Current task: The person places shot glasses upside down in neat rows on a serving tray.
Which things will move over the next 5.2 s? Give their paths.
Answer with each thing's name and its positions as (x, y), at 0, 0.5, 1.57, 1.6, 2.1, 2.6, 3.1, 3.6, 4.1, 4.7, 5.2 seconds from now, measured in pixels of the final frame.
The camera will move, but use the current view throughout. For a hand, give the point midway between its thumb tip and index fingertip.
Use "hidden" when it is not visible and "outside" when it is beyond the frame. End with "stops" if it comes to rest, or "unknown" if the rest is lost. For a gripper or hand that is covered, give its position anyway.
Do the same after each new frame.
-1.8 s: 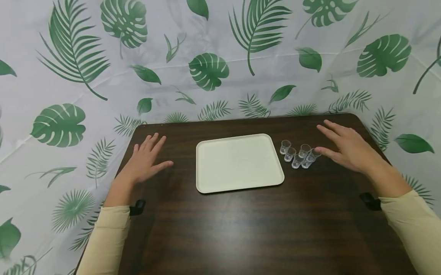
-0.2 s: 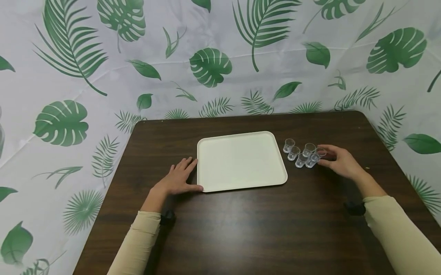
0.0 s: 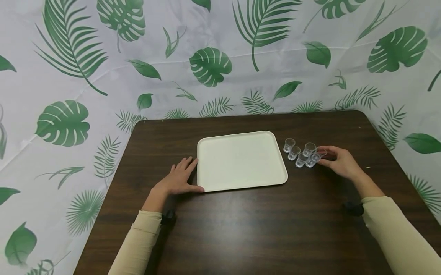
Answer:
clear shot glass: (320, 154) (322, 154) (257, 142) (253, 145) (215, 153) (206, 156) stops
right hand: (319, 154) (321, 155) (254, 144) (250, 145) (214, 153) (204, 155) (204, 154) (218, 147) (276, 141) (321, 158) (310, 161)

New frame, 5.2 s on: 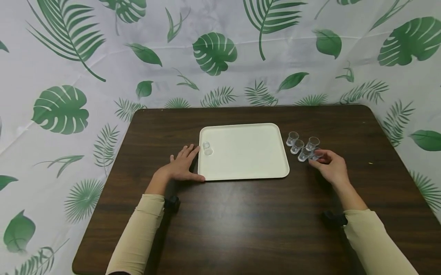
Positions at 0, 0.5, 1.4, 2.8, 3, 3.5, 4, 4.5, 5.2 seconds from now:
clear shot glass: (316, 155) (317, 157) (305, 131) (219, 148) stops
right hand: (314, 156) (317, 158) (307, 134) (219, 145) (217, 146) (216, 145) (225, 144) (262, 130) (326, 140)

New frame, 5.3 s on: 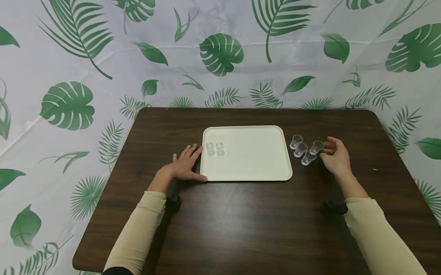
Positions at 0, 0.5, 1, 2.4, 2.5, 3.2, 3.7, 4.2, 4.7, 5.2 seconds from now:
clear shot glass: (316, 147) (315, 147) (316, 147) (274, 137) (266, 140) (236, 149) (232, 149) stops
right hand: (327, 145) (315, 149) (315, 149) (273, 137) (265, 140) (237, 147) (233, 147) (232, 146) (235, 146) (255, 140)

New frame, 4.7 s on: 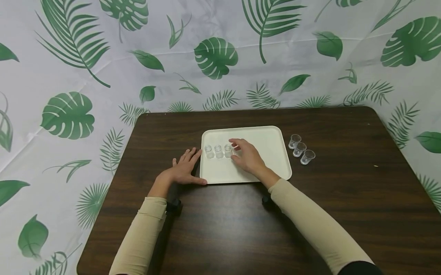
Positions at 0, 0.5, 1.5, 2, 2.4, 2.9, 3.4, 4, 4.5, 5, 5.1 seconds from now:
clear shot glass: (307, 157) (307, 157) (307, 157) (307, 156) (307, 157) (307, 156) (307, 156) (308, 157) (310, 159) (304, 150) (301, 150)
right hand: (233, 148) (252, 141) (326, 148) (310, 158) (307, 159) (306, 159) (307, 158) (308, 159) (310, 160) (306, 152) (304, 151)

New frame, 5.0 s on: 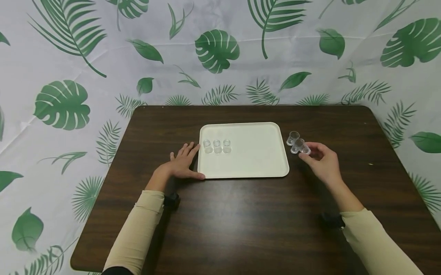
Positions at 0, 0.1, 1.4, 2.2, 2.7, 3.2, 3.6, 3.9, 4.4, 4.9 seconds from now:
clear shot glass: (303, 147) (301, 147) (244, 145) (236, 146) stops
right hand: (305, 149) (302, 148) (246, 142) (238, 143) (242, 142) (263, 135) (301, 129) (316, 140) (299, 149) (297, 150)

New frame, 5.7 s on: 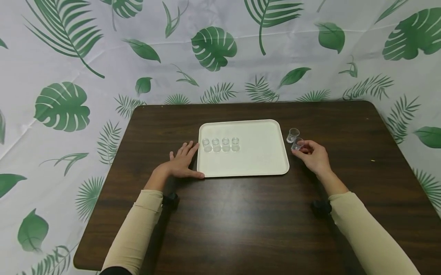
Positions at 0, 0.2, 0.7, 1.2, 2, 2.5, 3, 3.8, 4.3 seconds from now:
clear shot glass: (298, 144) (298, 145) (301, 141) (299, 129) (271, 131) (254, 141) (246, 143) stops
right hand: (298, 148) (298, 148) (301, 145) (302, 131) (271, 130) (255, 138) (247, 140) (251, 141) (275, 131)

